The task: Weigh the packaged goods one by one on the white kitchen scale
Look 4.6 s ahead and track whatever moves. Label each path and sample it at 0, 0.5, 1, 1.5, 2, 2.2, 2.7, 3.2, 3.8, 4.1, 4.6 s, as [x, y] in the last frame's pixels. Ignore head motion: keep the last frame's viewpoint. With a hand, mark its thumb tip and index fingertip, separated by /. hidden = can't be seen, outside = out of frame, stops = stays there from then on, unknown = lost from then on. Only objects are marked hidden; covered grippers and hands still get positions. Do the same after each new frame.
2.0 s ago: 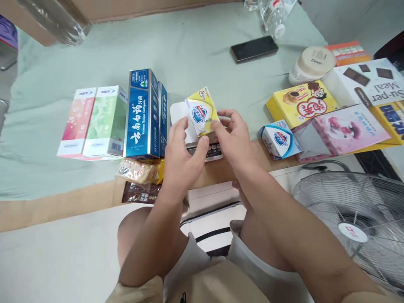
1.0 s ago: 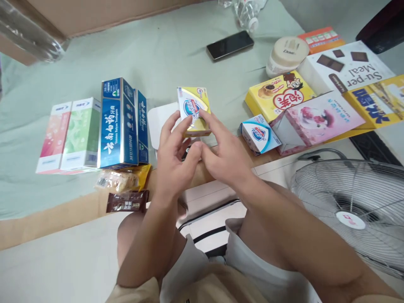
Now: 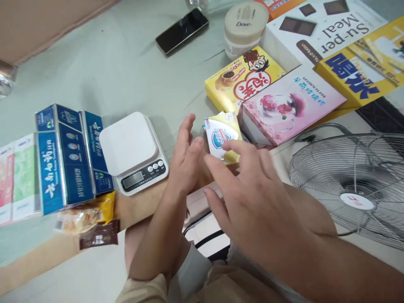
yellow and white soap box: [224, 137] [226, 134] [230, 141] [233, 137] [244, 140] stops
blue toothpaste box: [62, 158] [62, 158] [62, 158] [62, 158] [62, 158] [62, 158] [62, 159] [53, 135] [123, 136] [123, 135] [88, 116]
left hand: [202, 137]/[196, 116] [213, 130]/[208, 124] [224, 132]/[218, 127] [226, 140]/[216, 123] [17, 258]/[76, 247] outside [57, 200]/[53, 179] [61, 219]/[54, 174] [126, 181]/[111, 151] [122, 171]/[121, 152] [102, 177]/[101, 152]
right hand: [212, 182]/[204, 161] [209, 189]/[214, 178] [222, 191]/[233, 195] [220, 197]/[232, 201] [156, 247]/[164, 246] [105, 232]/[115, 227] [78, 217]/[64, 192] [99, 198]/[82, 177] [149, 178]/[131, 154] [130, 172]/[128, 150] [119, 175]/[106, 155]

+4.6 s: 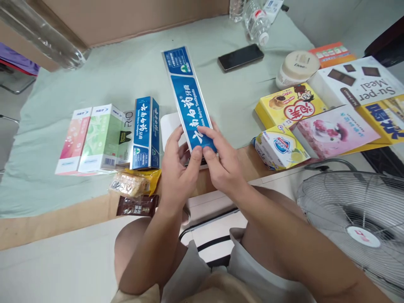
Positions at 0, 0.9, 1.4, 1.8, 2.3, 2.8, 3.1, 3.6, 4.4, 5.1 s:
blue toothpaste box: [189, 101] [235, 101] [241, 105] [247, 102] stops
blue toothpaste box: [146, 133] [146, 133] [146, 133] [146, 133] [146, 133] [146, 133] [145, 129] [135, 114] [184, 120] [191, 119]
left hand: [201, 145]/[191, 128] [240, 110]/[231, 110] [246, 119]/[240, 122] [250, 117]/[244, 118] [238, 117]/[232, 131] [155, 152]/[147, 139] [155, 155]/[146, 142] [146, 149]/[127, 128] [186, 151]/[189, 130] [195, 139]/[193, 130]
right hand: [205, 148]/[193, 132] [245, 154]/[250, 130] [241, 154]/[246, 132] [242, 154]/[247, 132] [240, 156]/[230, 141] [163, 168]/[156, 162] [158, 164]/[154, 166] [147, 170]/[144, 169] [204, 162]/[207, 162] [200, 154]/[195, 135]

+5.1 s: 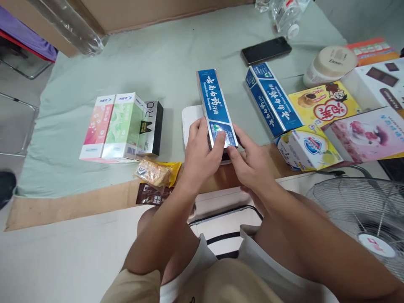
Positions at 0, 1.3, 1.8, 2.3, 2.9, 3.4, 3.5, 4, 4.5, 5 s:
blue toothpaste box: [217, 109] [250, 108] [255, 104] [255, 102] [253, 107] stops
green and white toothpaste box: [123, 126] [123, 126] [123, 126] [123, 126] [123, 126] [123, 126] [123, 126] [128, 129] [142, 104] [204, 112]
right hand: [227, 146]/[222, 126] [249, 154]/[246, 131] [258, 159]/[255, 154] [255, 162]/[249, 147] [221, 171]/[219, 172] [166, 161]/[163, 164] [161, 159]/[159, 160] [151, 155]/[149, 154] [158, 149]/[154, 127] [208, 142]/[210, 120]

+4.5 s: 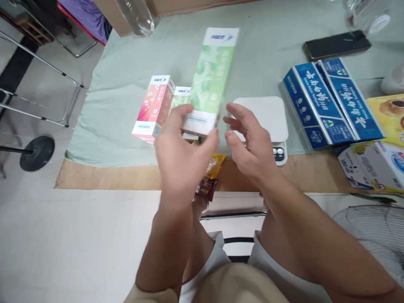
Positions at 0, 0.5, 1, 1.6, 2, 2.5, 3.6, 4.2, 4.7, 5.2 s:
blue toothpaste box: [318, 105] [318, 105] [318, 105] [325, 98] [319, 106] stops
green and white toothpaste box: [211, 82] [266, 101] [271, 106] [271, 107] [263, 106] [295, 78] [403, 97] [397, 109] [400, 118] [400, 118]
left hand: [214, 128]/[198, 110] [267, 142]/[266, 127] [266, 139]/[267, 115] [272, 136]/[275, 114] [271, 129]/[258, 110] [304, 121]/[284, 97] [403, 83]/[394, 89] [382, 93]/[388, 95] outside [220, 131]/[199, 159]
right hand: [225, 131]/[220, 108] [272, 134]/[273, 111] [294, 130]/[290, 109] [320, 86]/[295, 79] [277, 114]/[272, 99] [293, 116]/[296, 89] outside outside outside [327, 121]/[362, 156]

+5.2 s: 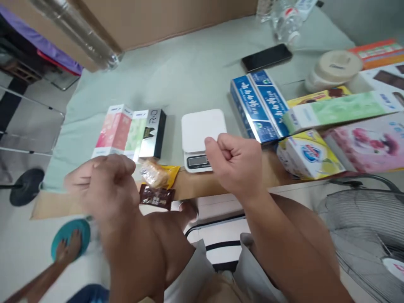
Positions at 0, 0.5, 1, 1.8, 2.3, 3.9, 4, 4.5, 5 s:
silver and black R&O toothpaste box: [153, 134] [153, 134] [153, 134] [158, 129] [176, 111] hidden [282, 84] [315, 87] [316, 88]
left hand: [127, 160]/[112, 185] [136, 156]/[147, 145] [141, 153]/[158, 152] [138, 146]/[160, 145] [160, 157]/[182, 136] unknown
right hand: [207, 141]/[233, 165] [136, 168]/[137, 162] [135, 160]/[133, 159] [144, 155]/[148, 143] [178, 151]/[170, 138] [306, 114]/[292, 103] [319, 120]/[303, 109] [308, 118]/[296, 119] [320, 116]/[303, 121]

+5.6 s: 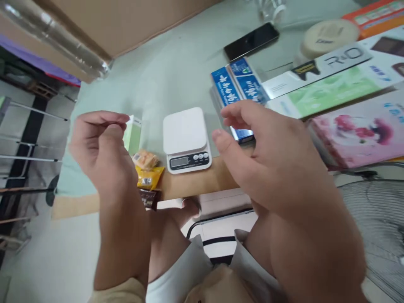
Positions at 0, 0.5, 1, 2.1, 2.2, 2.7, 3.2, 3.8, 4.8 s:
clear-wrapped pastry snack: [145, 160] [156, 162] [146, 153] [171, 141] [171, 141] [180, 138] [210, 124] [182, 135] [182, 135]
yellow snack packet: [149, 178] [149, 178] [149, 178] [149, 178] [149, 178] [149, 178] [149, 178] [157, 181] [195, 132]
left hand: [120, 128]/[130, 116] [153, 171]/[152, 152] [138, 162]/[144, 148] [161, 154]/[168, 149] [162, 155]/[171, 149] [170, 160]/[179, 147] [160, 157]/[168, 144] [127, 159]/[139, 159] [156, 153]/[166, 148]
right hand: [215, 130]/[215, 121] [152, 176]/[156, 167] [155, 176]/[161, 168] [182, 147]/[186, 138] [180, 149]/[183, 137] [179, 156]/[177, 142] [210, 137]/[210, 128] [153, 185]/[152, 178] [185, 146]/[190, 131]

